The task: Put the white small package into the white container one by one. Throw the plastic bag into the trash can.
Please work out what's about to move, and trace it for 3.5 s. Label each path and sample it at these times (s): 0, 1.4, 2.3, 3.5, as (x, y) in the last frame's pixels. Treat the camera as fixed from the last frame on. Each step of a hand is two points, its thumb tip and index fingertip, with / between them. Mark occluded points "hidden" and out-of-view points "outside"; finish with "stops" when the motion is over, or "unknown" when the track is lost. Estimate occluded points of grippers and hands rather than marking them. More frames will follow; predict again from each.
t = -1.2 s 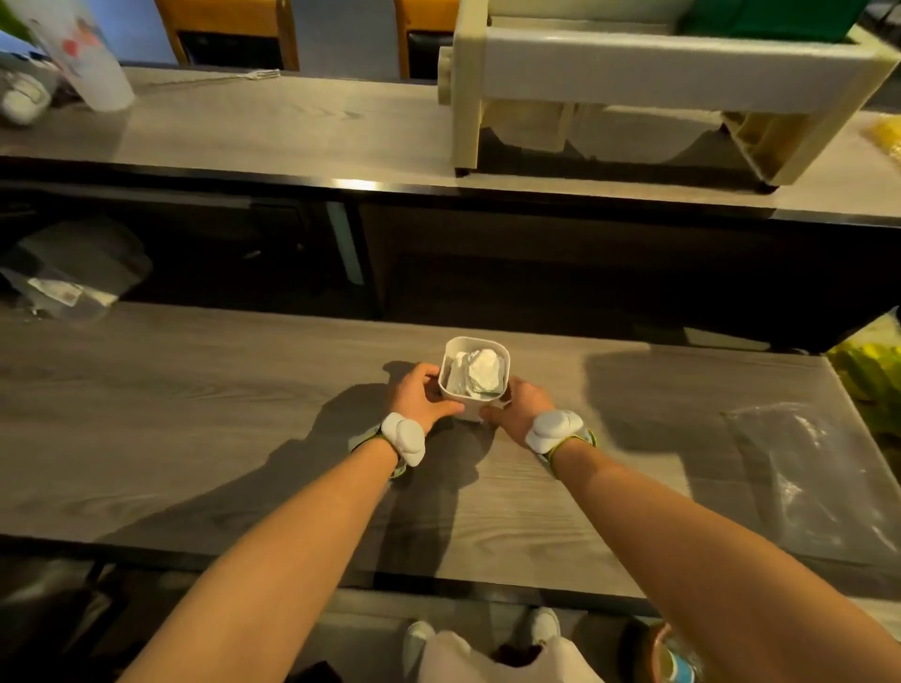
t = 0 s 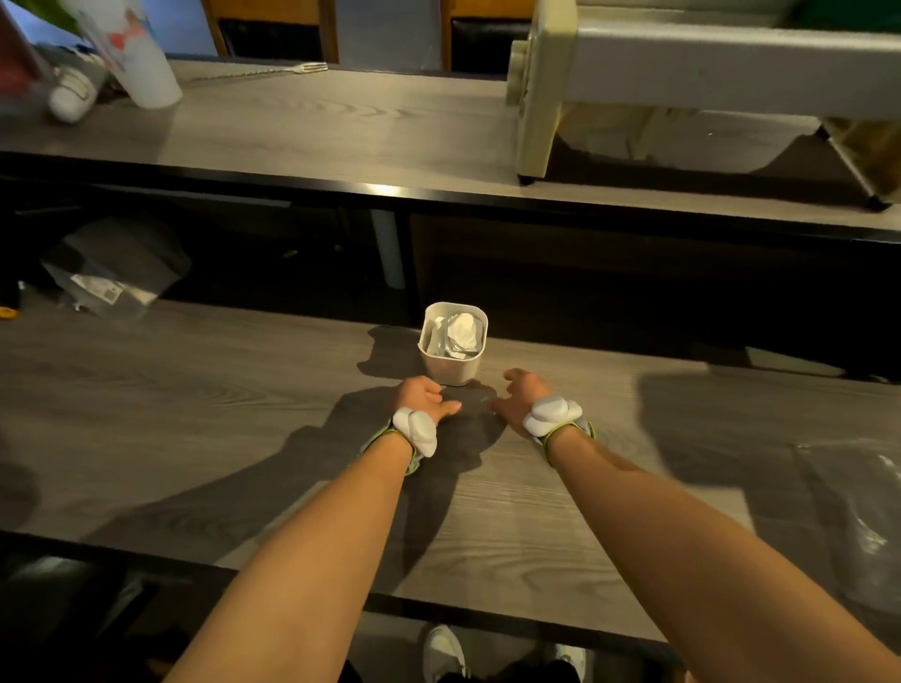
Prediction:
clear plastic bag: (862, 514) (862, 549) outside outside
left hand: (462, 409)/(440, 394) (850, 542)/(857, 510) outside outside
right hand: (486, 398)/(505, 378) outside/(883, 501) outside outside

